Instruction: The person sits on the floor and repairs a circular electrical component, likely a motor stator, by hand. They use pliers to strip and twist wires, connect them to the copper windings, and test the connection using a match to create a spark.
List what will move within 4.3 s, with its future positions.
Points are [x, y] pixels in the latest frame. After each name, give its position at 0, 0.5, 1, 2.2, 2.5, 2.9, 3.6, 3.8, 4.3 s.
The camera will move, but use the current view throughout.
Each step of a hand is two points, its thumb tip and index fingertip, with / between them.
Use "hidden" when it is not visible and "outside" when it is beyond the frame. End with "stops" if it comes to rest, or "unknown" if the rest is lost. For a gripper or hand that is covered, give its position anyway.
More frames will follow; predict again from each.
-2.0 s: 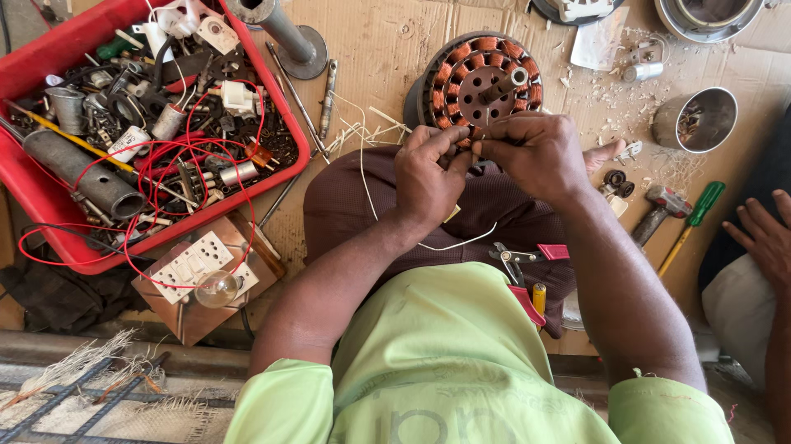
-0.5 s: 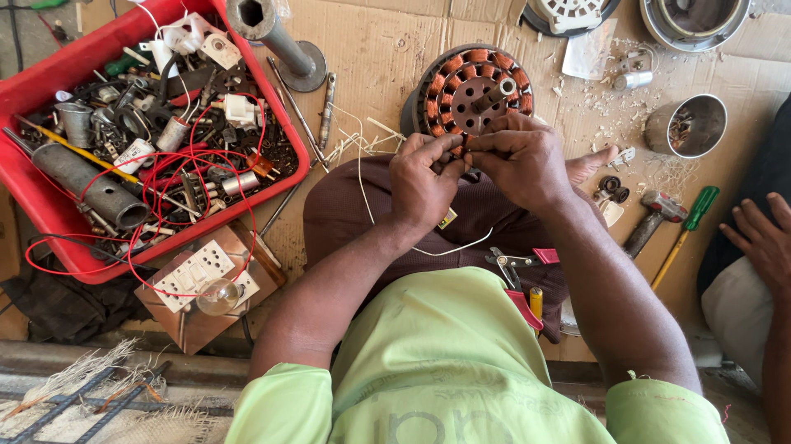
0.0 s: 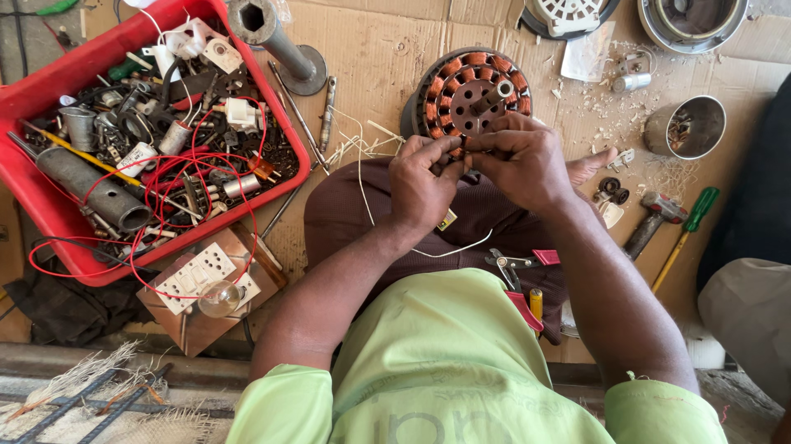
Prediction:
wire stripper with pink-red handles: [514, 274] [514, 274] [514, 274] [514, 274] [514, 274] [519, 276] [617, 280] [617, 283] [583, 275]
long white wire sleeve: [372, 221] [372, 221] [372, 221] [379, 232] [372, 223] [422, 190] [408, 220] [402, 226] [413, 232]
left hand: [466, 161]/[457, 139] [465, 160]/[463, 138] [466, 153]/[464, 143] [469, 250]/[458, 231] [455, 228]/[457, 218] [423, 200]/[419, 186] [415, 207]/[424, 170] [410, 197]/[418, 172] [418, 194]/[421, 157]
right hand: [470, 161]/[471, 141] [470, 150]/[474, 136] [469, 151]/[472, 139] [578, 136]/[571, 134] [573, 220]/[575, 205] [544, 280]/[548, 254] [631, 301]/[642, 287] [626, 296]/[650, 289] [570, 291]/[583, 239]

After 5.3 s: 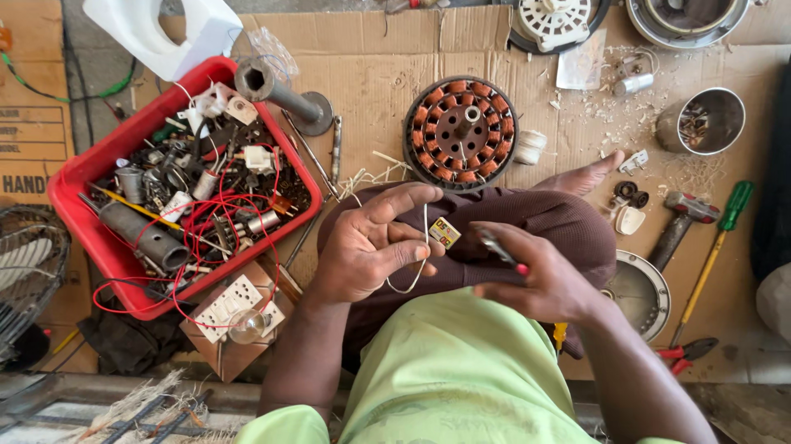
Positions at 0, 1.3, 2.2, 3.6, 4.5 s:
wire stripper with pink-red handles: [504, 253] [457, 251] [547, 321] stops
long white wire sleeve: [410, 286] [394, 288] [431, 292] hidden [436, 299]
short white sleeve piece: hidden hidden [443, 226] hidden [689, 184]
left hand: [423, 248]/[429, 192] [417, 260]/[434, 200] [433, 243]/[426, 185] [438, 238]/[437, 226] [549, 84]/[542, 70]
right hand: [475, 295]/[475, 222] [447, 302]/[445, 231] [514, 249]/[516, 226] [484, 219]/[477, 218] [681, 187]/[708, 170]

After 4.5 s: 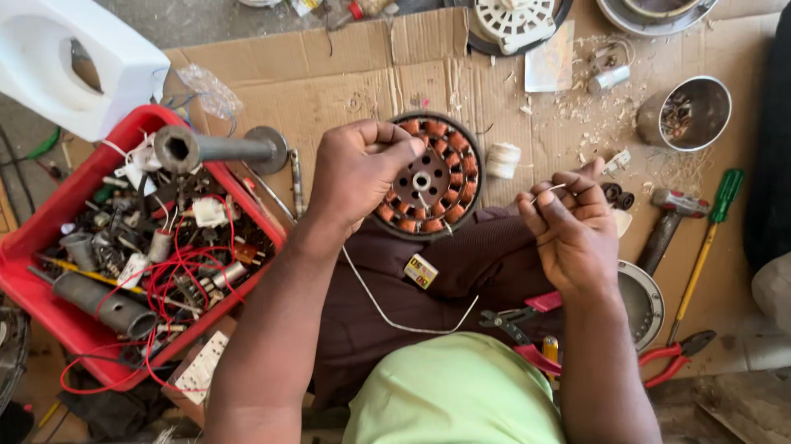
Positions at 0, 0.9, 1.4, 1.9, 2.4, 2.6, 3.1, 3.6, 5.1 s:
short white sleeve piece: [552, 189] [487, 180] [442, 214] [449, 202] [456, 189] [458, 188] [474, 192] stops
left hand: [416, 143]/[412, 137] [446, 173]/[443, 160] [403, 148]/[407, 139] [419, 169]/[433, 162] [439, 206]/[446, 185] [444, 206]/[446, 187] [448, 199]/[454, 194] [444, 198]/[455, 191] [437, 207]/[447, 192]
right hand: [548, 192]/[560, 176] [485, 188]/[496, 174] [433, 222]/[434, 203] [443, 206]/[446, 198] [449, 202]/[450, 197] [454, 199]/[454, 193] [483, 193]/[484, 177] [480, 189]/[484, 173] [476, 193]/[480, 173]

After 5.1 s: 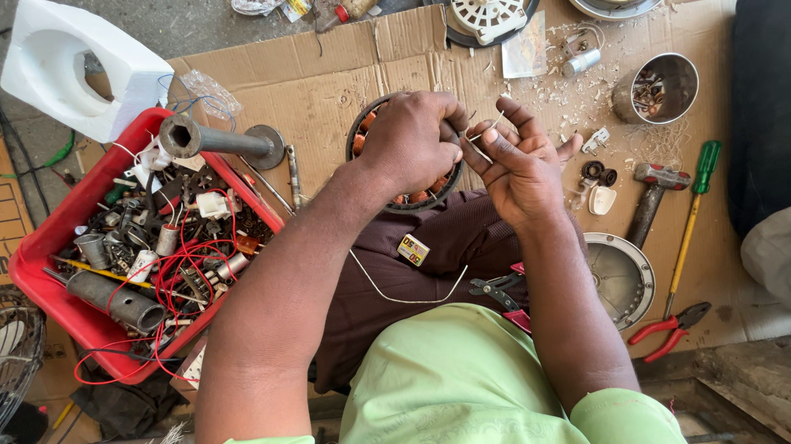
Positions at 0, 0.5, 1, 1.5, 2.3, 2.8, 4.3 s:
short white sleeve piece: [488, 127] [495, 126] [492, 125] [491, 126] [490, 127] [483, 130] [466, 145]
left hand: [444, 151]/[458, 130] [459, 144]/[461, 140] [459, 142]/[462, 139] [458, 144]/[461, 138] [457, 144]/[461, 140] [462, 149]/[461, 132] [434, 178]/[431, 162]
right hand: [494, 132]/[503, 101] [506, 132]/[512, 105] [501, 130]/[501, 109] [498, 131]/[501, 109] [496, 133]/[500, 108] [488, 137]/[496, 107] [477, 142]/[496, 109]

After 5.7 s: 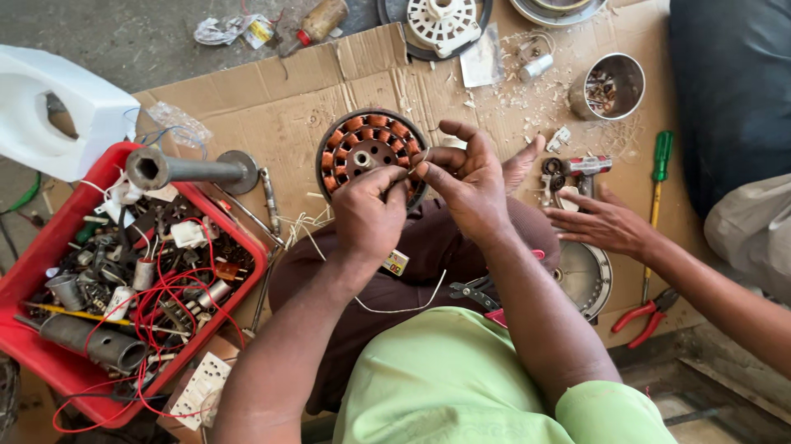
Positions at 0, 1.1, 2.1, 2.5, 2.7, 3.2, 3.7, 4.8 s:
left hand: [402, 178]/[403, 168] [409, 154]/[403, 155] [406, 152]/[400, 152] [405, 151]/[402, 153] [406, 153]/[400, 156] [319, 131]/[312, 114] [380, 180]/[373, 172] [378, 201]/[376, 190]
right hand: [426, 168]/[445, 126] [416, 184]/[410, 146] [408, 179]/[407, 166] [406, 180]/[405, 164] [406, 181]/[406, 166] [453, 161]/[457, 133] [466, 185]/[468, 164] [403, 212]/[403, 185]

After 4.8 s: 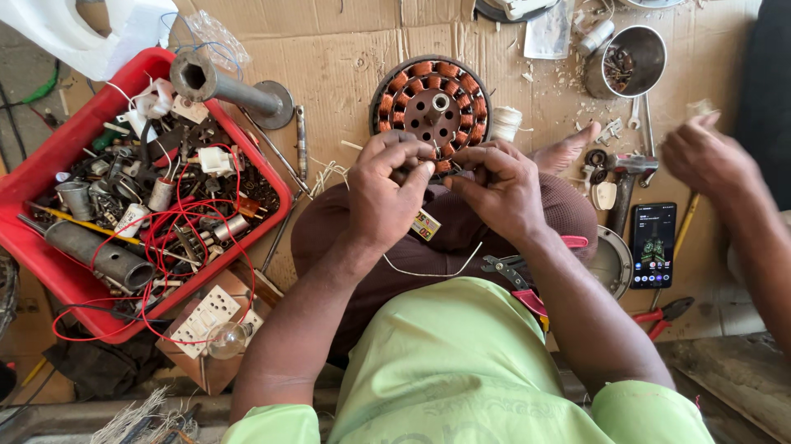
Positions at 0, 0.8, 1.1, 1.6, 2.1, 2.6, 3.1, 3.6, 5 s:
left hand: [427, 165]/[429, 153] [448, 178]/[444, 174] [459, 175]/[452, 156] [456, 166]/[456, 152] [393, 256]/[371, 218] [381, 290]/[366, 243] [280, 251]/[260, 212] [310, 202]/[299, 201] [316, 195]/[305, 196]
right hand: [448, 183]/[456, 153] [460, 174]/[463, 158] [462, 170]/[462, 158] [461, 165]/[465, 159] [492, 158]/[492, 155] [477, 152]/[477, 147] [515, 64]/[522, 63] outside outside

